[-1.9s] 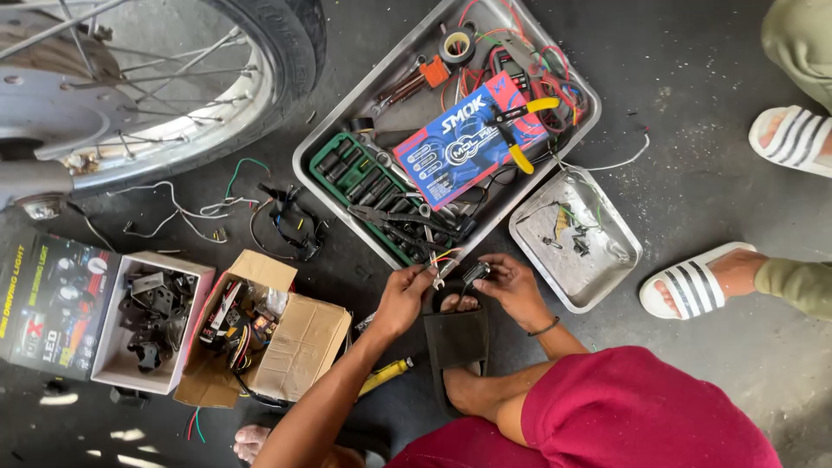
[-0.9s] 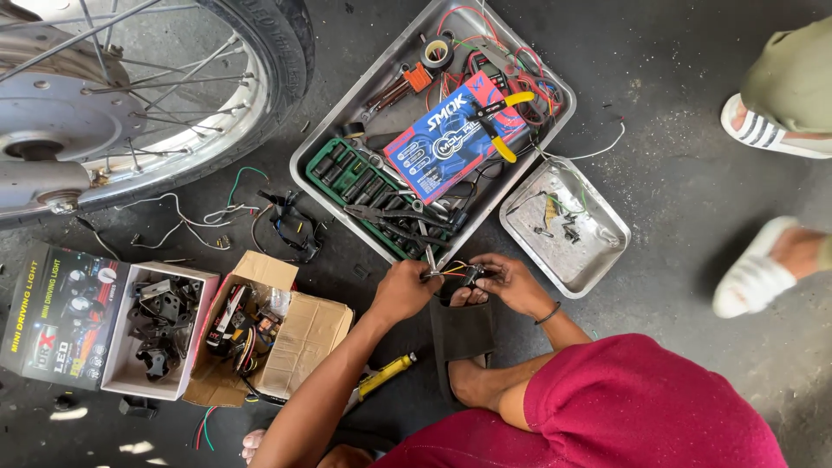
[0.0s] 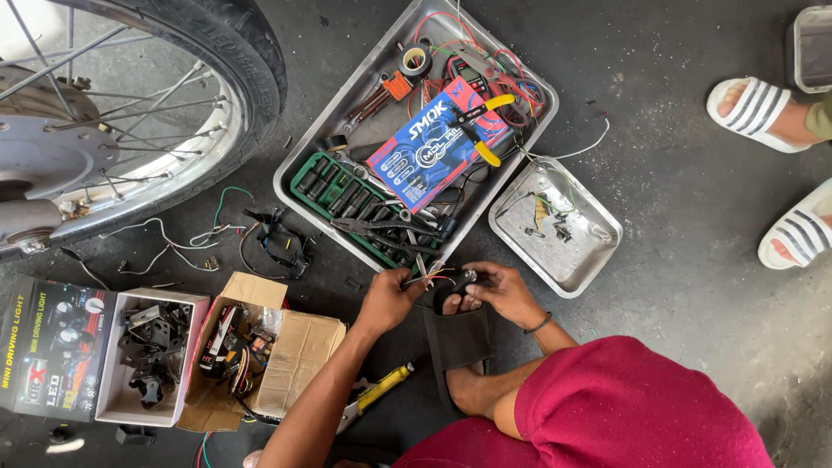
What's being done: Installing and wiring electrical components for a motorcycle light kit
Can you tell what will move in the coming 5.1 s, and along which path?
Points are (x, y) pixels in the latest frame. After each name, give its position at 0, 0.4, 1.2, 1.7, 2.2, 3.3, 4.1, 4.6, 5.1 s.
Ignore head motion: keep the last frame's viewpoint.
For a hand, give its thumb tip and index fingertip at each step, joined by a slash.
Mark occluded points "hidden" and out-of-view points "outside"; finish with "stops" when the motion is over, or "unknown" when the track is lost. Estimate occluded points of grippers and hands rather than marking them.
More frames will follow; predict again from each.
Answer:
small black LED light with wires: (467, 278) (484, 276) (474, 283) (463, 283) (467, 282) (457, 281) (470, 284) (431, 312) (430, 314)
left hand: (423, 285)/(405, 299) (455, 297)/(446, 282) (458, 292)/(459, 285) (435, 311)/(434, 305) (425, 302)/(423, 298) (416, 284)/(405, 280) (388, 281)/(389, 291) (390, 295)/(393, 292) (402, 295)/(397, 279)
right hand: (468, 288)/(465, 265) (493, 288)/(489, 262) (486, 299)/(483, 265) (469, 287)/(463, 267) (462, 292)/(453, 275) (462, 271)/(455, 257) (406, 290)/(407, 291) (413, 285)/(410, 289) (413, 287)/(412, 290)

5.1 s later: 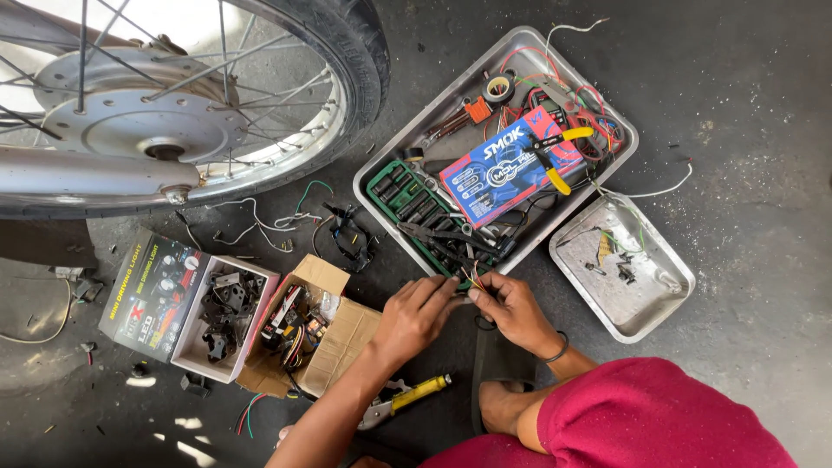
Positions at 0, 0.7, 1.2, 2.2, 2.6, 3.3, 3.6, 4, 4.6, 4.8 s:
small black LED light with wires: (485, 321) (487, 318) (487, 318) (528, 299) (488, 318) (488, 317) (488, 312) (485, 313) (525, 297) (524, 297)
left hand: (461, 297)/(460, 281) (455, 287)/(456, 306) (468, 306)/(459, 281) (455, 300)/(458, 295) (453, 288)/(459, 297) (460, 299)/(455, 299) (471, 289)/(469, 304) (468, 295)/(467, 290) (464, 308)/(455, 310) (457, 296)/(458, 306)
right hand: (471, 293)/(470, 296) (474, 291)/(471, 292) (472, 293)/(467, 294) (468, 296)/(466, 308) (471, 295)/(470, 301) (473, 292)/(474, 306) (480, 284)/(481, 291) (479, 285)/(480, 293) (469, 316)/(478, 329) (471, 316)/(481, 330)

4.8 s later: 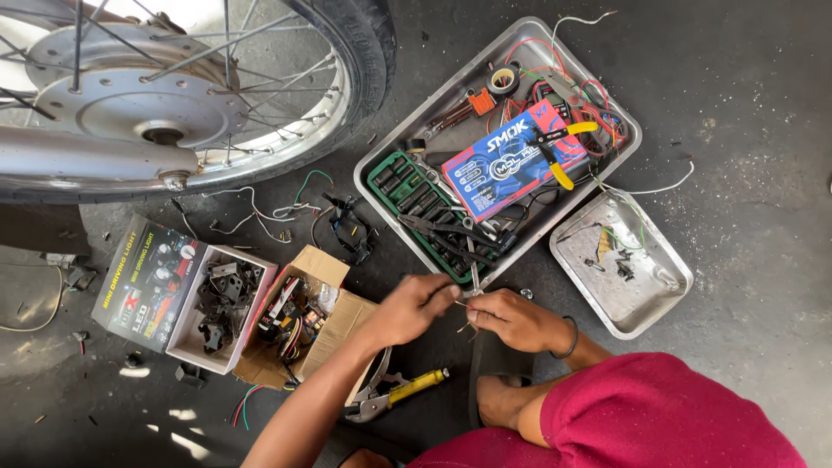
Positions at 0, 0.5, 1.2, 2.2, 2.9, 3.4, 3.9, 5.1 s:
small black LED light with wires: (524, 294) (522, 294) (526, 295) (522, 294) hidden hidden (491, 314) (540, 299)
left hand: (457, 292)/(457, 303) (463, 315)/(453, 320) (461, 304)/(454, 320) (449, 321)/(452, 312) (274, 413)/(276, 425) outside unknown
right hand: (470, 313)/(480, 327) (468, 319)/(483, 334) (470, 319)/(484, 333) (473, 323)/(485, 335) (484, 253)/(493, 258) (490, 282)/(492, 292) (483, 283)/(487, 295) (491, 319)/(491, 322)

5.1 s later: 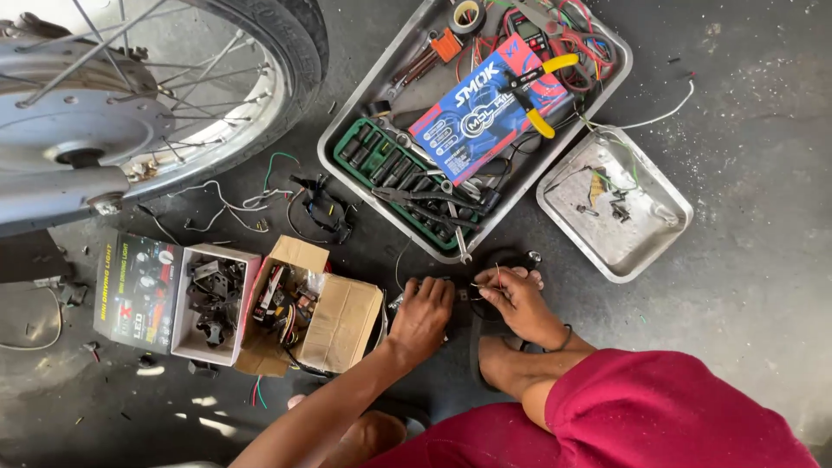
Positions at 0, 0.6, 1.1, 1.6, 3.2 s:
left hand: (444, 322)/(450, 287) (414, 262)/(405, 245) (448, 273)/(460, 265) (458, 285)/(468, 280) unknown
right hand: (481, 287)/(482, 289) (472, 291)/(474, 292) (468, 293)/(473, 292) (468, 291)/(474, 293) (479, 268)/(482, 270)

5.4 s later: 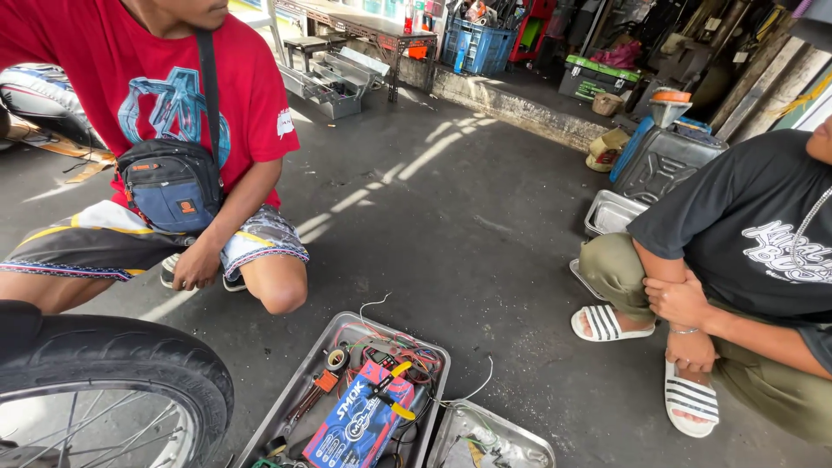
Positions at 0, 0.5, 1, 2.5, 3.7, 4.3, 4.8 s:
small metal tray with wire scraps: (491, 445) (491, 445) (491, 445) (490, 456) outside stops

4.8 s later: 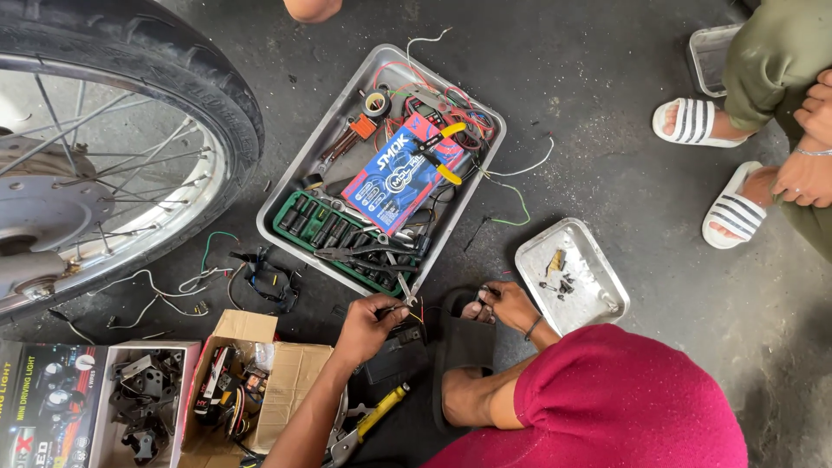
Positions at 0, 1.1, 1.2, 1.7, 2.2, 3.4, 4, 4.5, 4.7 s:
left hand: (406, 307)/(407, 305) (404, 311)/(401, 311) (403, 318)/(400, 316) (405, 328)/(404, 322) (398, 316)/(401, 310) (414, 316)/(418, 302) (413, 312)/(419, 304) stops
right hand: (479, 293)/(480, 289) (415, 320)/(414, 316) (415, 322)/(414, 318) (413, 321)/(414, 315) (424, 327)/(421, 316) (418, 329)/(422, 323) (418, 327)/(424, 323) stops

